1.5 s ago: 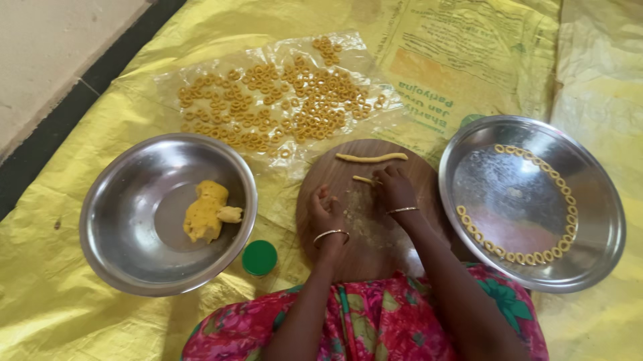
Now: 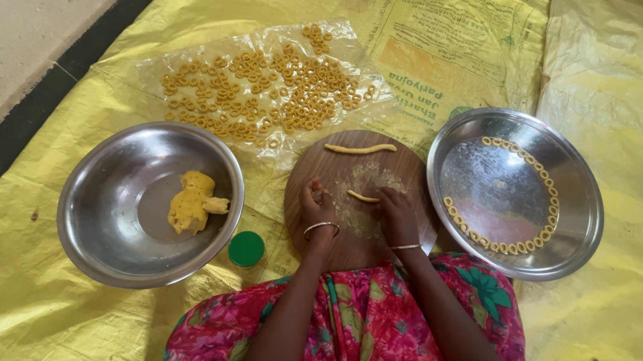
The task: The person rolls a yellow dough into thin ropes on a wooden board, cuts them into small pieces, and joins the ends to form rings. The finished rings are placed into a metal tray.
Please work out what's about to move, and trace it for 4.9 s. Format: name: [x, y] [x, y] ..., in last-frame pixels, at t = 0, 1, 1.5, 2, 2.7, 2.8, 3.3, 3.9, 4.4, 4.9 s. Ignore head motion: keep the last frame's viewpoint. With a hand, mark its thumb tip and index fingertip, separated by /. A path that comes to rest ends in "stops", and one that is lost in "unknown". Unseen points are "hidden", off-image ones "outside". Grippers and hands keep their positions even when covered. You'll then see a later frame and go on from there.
right hand: [379, 208]/[377, 195] [363, 226]/[372, 199] [362, 216]/[372, 190] [352, 222]/[367, 196] [350, 221]/[361, 193] [346, 204]/[356, 176] [343, 209]/[352, 183] [342, 220]/[345, 192] [337, 227]/[338, 197] [336, 228]/[336, 199]

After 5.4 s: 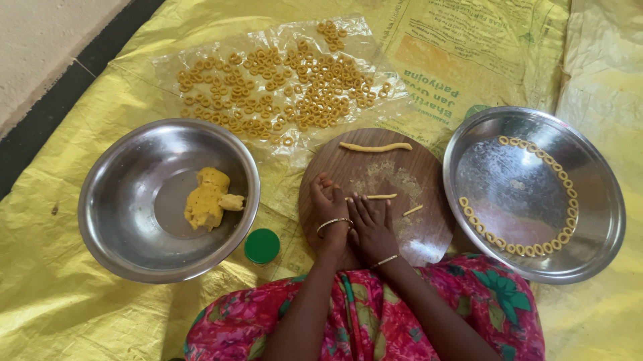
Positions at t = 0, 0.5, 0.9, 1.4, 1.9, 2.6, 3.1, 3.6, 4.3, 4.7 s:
thin yellow dough rope: [371, 198] [374, 197] [380, 190] [376, 190] [375, 185] [382, 199] [385, 199] [389, 200] [392, 187] [393, 195]
right hand: [351, 229]/[351, 199] [354, 226]/[361, 199] [358, 208]/[365, 182] [359, 207]/[370, 180] [360, 201]/[371, 174] [372, 228]/[384, 198] [379, 228]/[390, 198] [386, 228]/[397, 199] [391, 201]/[405, 176] [398, 218]/[412, 190]

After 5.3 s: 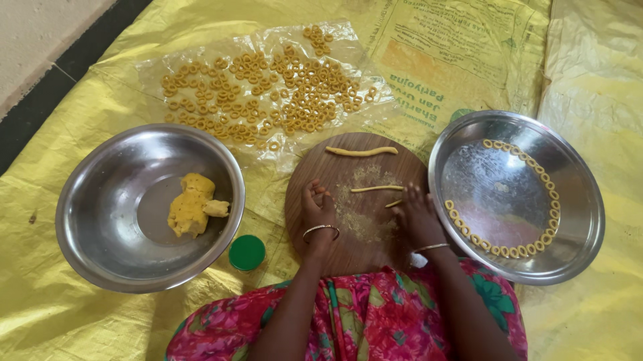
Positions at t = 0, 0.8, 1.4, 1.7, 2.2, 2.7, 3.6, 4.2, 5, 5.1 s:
thin yellow dough rope: [383, 188] [385, 186] [383, 180] [384, 193] [380, 182] [382, 184] [377, 197] [374, 199] [370, 177] [370, 181]
right hand: [396, 210]/[407, 186] [380, 202]/[394, 176] [374, 193]/[393, 167] [385, 225]/[378, 204] [365, 197]/[381, 171] [350, 200]/[365, 173] [345, 228]/[348, 198] [341, 228]/[341, 199] [350, 197]/[356, 169] [351, 202]/[359, 174]

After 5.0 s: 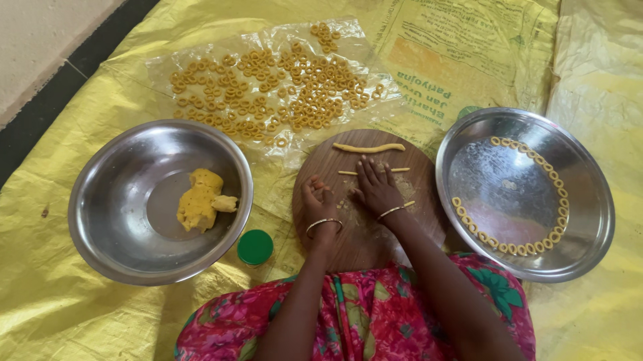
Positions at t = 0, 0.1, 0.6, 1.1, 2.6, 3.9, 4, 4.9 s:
thin yellow dough rope: [374, 171] [373, 175] [374, 177] [375, 185] [383, 189] [388, 184] [389, 191] [391, 183]
right hand: [353, 191]/[360, 164] [354, 196]/[362, 168] [362, 192]/[374, 164] [380, 203]/[390, 176] [400, 212]/[407, 189] [412, 202]/[426, 179] [415, 215]/[429, 192] [369, 185]/[371, 180]

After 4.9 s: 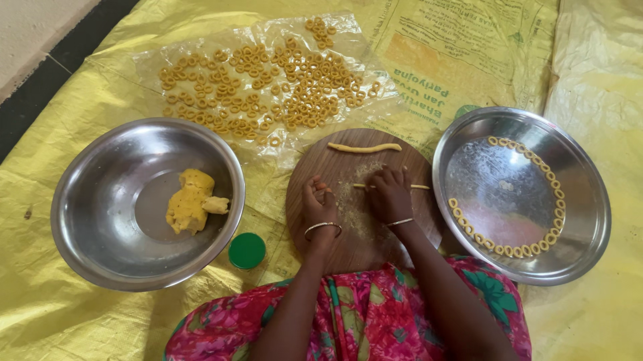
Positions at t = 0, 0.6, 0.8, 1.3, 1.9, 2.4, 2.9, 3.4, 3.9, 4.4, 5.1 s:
thin yellow dough rope: [391, 186] [367, 187] [369, 189] [370, 197] [373, 197] [370, 190] [370, 185] [375, 185] [377, 187] [377, 196] [376, 185]
right hand: [369, 187]/[370, 182] [362, 195]/[356, 180] [392, 204]/[399, 177] [365, 229]/[373, 197] [383, 222]/[392, 193] [380, 210]/[393, 183] [388, 199]/[401, 175] [401, 198]/[411, 175] [403, 204]/[416, 181] [388, 218]/[405, 192] [365, 202]/[382, 176]

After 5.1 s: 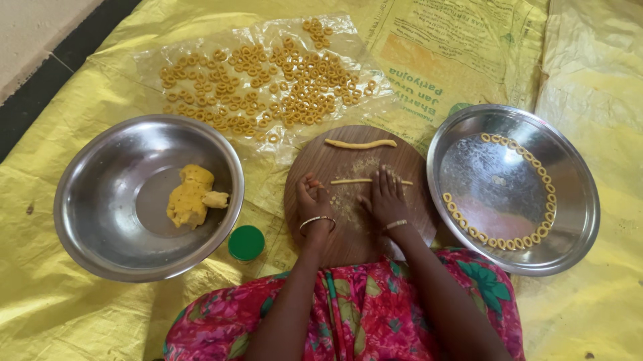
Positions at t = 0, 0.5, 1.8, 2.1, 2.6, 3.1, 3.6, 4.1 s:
thin yellow dough rope: [371, 180] [371, 190] [370, 196] [390, 153] [354, 169] [348, 183] [351, 186] [351, 187]
left hand: [321, 187]/[311, 174] [322, 188]/[311, 176] [310, 186]/[300, 174] [310, 184]/[298, 175] [345, 207]/[342, 201] [345, 202]/[345, 198] [347, 198]/[349, 198] [351, 203]/[352, 201]
right hand: [360, 197]/[377, 172] [349, 213]/[364, 182] [324, 199]/[326, 187] [399, 127]/[402, 124] [363, 201]/[367, 196] [372, 207]/[369, 203] [360, 204]/[358, 198] [358, 205]/[356, 203]

